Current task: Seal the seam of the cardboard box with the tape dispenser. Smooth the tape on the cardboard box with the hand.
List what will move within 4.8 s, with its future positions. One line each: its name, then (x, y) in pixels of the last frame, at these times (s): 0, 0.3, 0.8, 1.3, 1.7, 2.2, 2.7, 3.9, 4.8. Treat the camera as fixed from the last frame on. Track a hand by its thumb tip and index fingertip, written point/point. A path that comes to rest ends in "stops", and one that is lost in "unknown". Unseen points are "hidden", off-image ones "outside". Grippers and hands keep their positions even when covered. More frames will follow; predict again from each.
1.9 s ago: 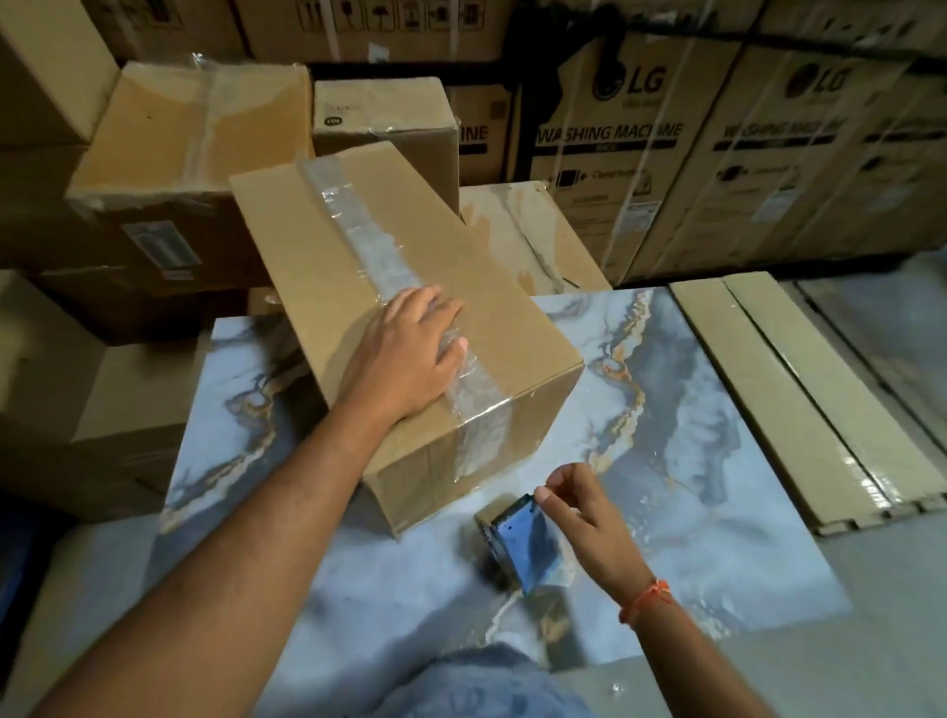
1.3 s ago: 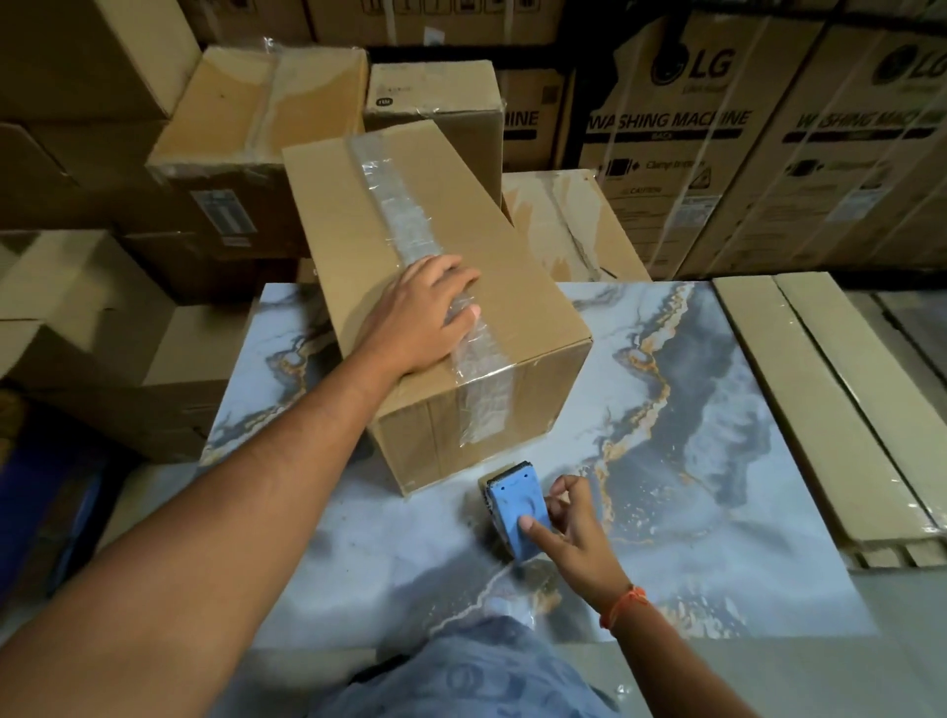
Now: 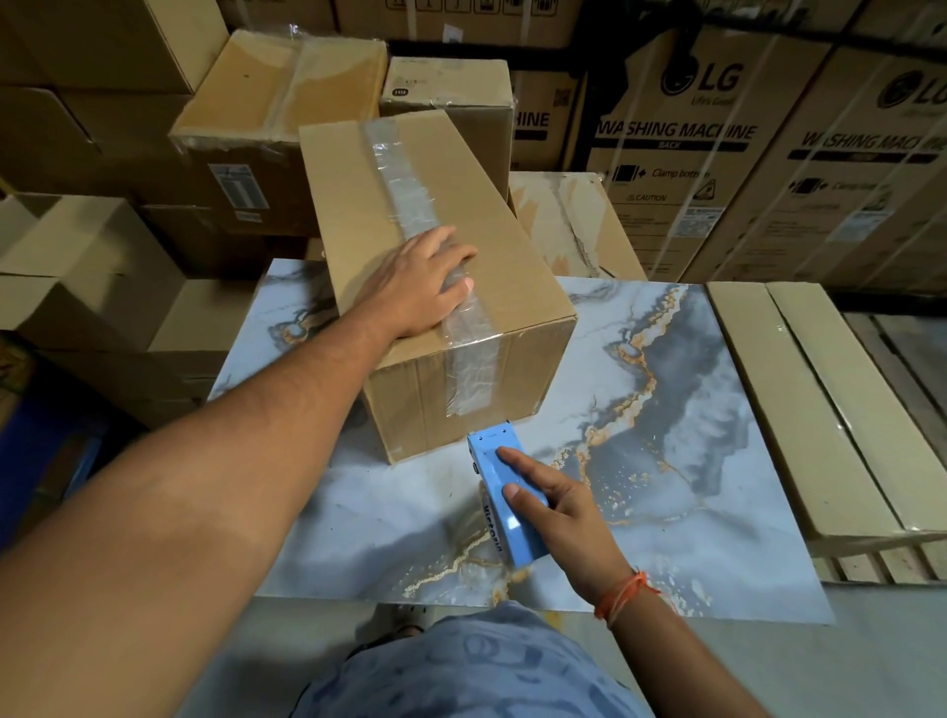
blue tape dispenser with clear tape roll: (505, 493) (502, 490) (500, 489) (504, 490) (502, 477) (506, 474) (561, 472) (622, 504) (622, 504)
right hand: (508, 486)/(501, 454) (502, 478)/(495, 448) (502, 465)/(489, 450) (500, 455)/(487, 441) (498, 435)/(486, 425) (493, 427)/(483, 440) (554, 497)/(547, 463) (536, 497)/(553, 450) (426, 385)/(484, 387)

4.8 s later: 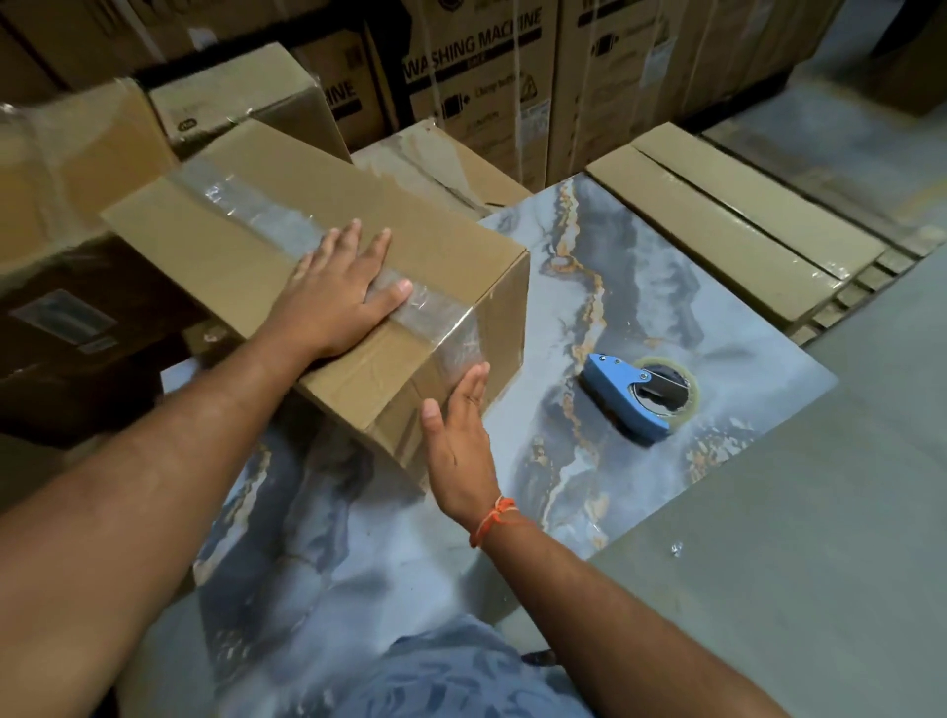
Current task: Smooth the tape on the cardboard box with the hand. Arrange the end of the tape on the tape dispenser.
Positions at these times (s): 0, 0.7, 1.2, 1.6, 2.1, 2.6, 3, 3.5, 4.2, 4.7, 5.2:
blue tape dispenser with clear tape roll: (639, 395) (639, 395) (639, 395) (639, 395) (632, 385) (620, 383) (579, 366) (565, 379) (575, 380) (579, 376) (581, 372)
left hand: (403, 281)/(381, 226) (414, 286)/(400, 232) (424, 314)/(441, 260) (436, 315)/(421, 258) (477, 335)/(442, 283) (566, 365)/(564, 345) (644, 350)/(591, 343) (628, 372)/(575, 335) (617, 379)/(581, 338) stops
right hand: (430, 398)/(477, 367) (440, 395)/(481, 369) (442, 395)/(478, 375) (414, 415)/(451, 356) (621, 413)/(627, 398) (651, 391)/(617, 342) (636, 384)/(625, 312) (643, 341)/(602, 331) (637, 324)/(631, 339) (626, 302)/(628, 333) (627, 310)/(625, 342)

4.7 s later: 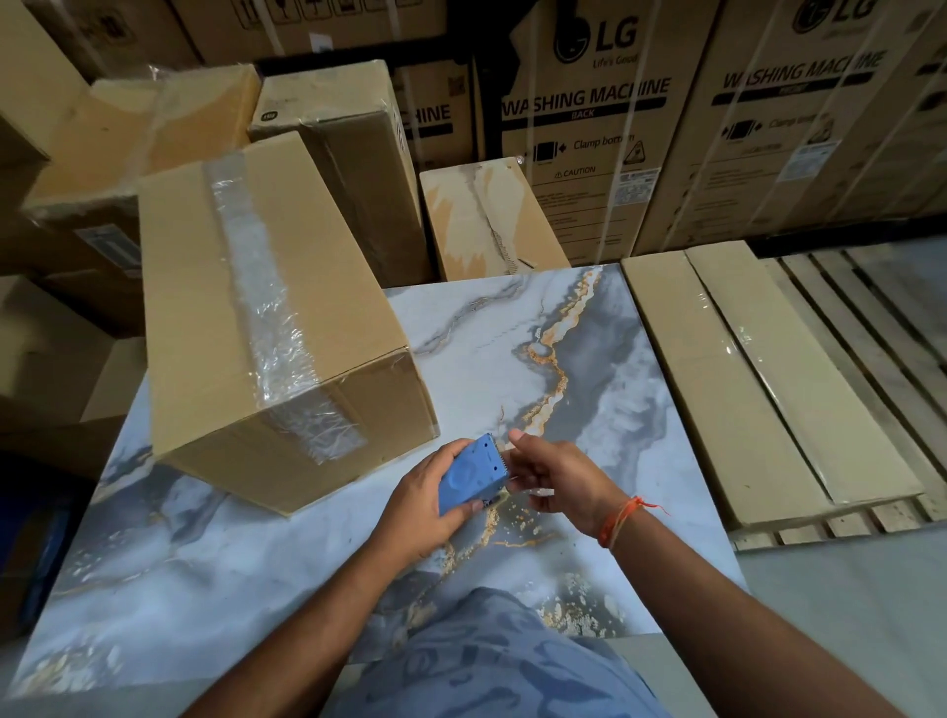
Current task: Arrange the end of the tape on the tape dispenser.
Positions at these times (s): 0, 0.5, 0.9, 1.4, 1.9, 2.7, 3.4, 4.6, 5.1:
blue tape dispenser with clear tape roll: (473, 475) (480, 473) (478, 474) (482, 473) (467, 476) (456, 460) (436, 478) (524, 481) (495, 487)
left hand: (480, 503)/(470, 444) (484, 501)/(476, 440) (482, 504)/(472, 440) (493, 501)/(477, 440) (482, 502)/(468, 444) (463, 489)/(454, 428) (439, 506)/(435, 443) (524, 496)/(520, 459) (522, 440)/(530, 421)
right hand: (506, 433)/(501, 464) (508, 441)/(501, 470) (521, 458)/(511, 473) (532, 456)/(518, 448) (514, 462)/(507, 458) (514, 441)/(507, 443) (544, 449)/(542, 447) (620, 447)/(605, 428) (585, 442)/(581, 383)

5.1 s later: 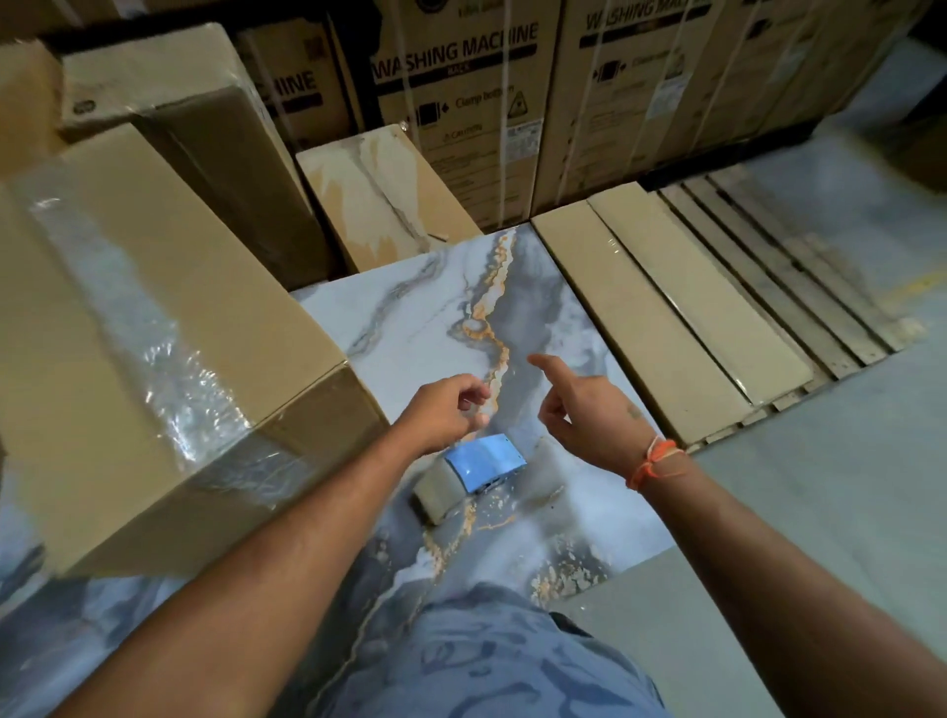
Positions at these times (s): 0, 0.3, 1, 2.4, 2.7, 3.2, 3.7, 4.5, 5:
left hand: (483, 423)/(485, 402) (516, 417)/(524, 401) (519, 409)/(517, 411) (504, 429)/(517, 402) (511, 426)/(526, 403) (511, 424)/(517, 415) (509, 425)/(516, 421) (473, 424)/(475, 439) (477, 448)/(488, 440)
right hand: (548, 412)/(531, 356) (540, 413)/(526, 353) (546, 436)/(579, 419) (541, 430)/(542, 421) (539, 432)/(540, 422) (529, 436)/(530, 427) (524, 447)/(543, 422) (495, 477)/(486, 465) (492, 490)/(484, 468)

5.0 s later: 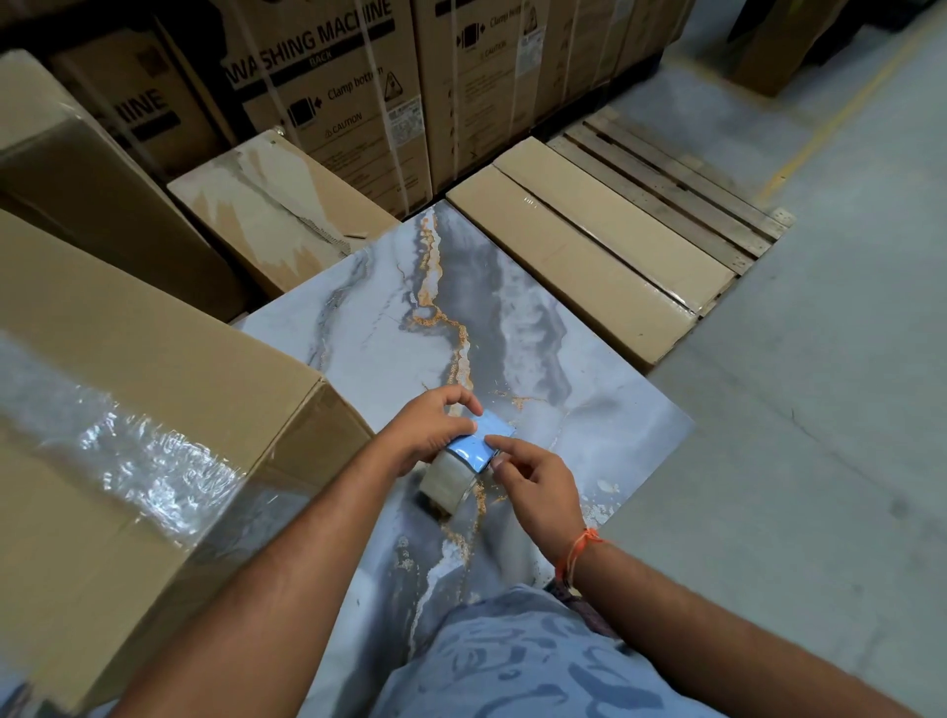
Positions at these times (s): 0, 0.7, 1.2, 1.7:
blue tape dispenser with clear tape roll: (468, 456) (483, 438) (490, 434) (490, 434)
left hand: (471, 427)/(479, 415) (483, 435)/(487, 420) (486, 435)/(498, 418) (504, 472)/(520, 454)
right hand: (499, 461)/(484, 442) (504, 447)/(502, 434) (504, 458)/(503, 439) (556, 489)/(549, 458)

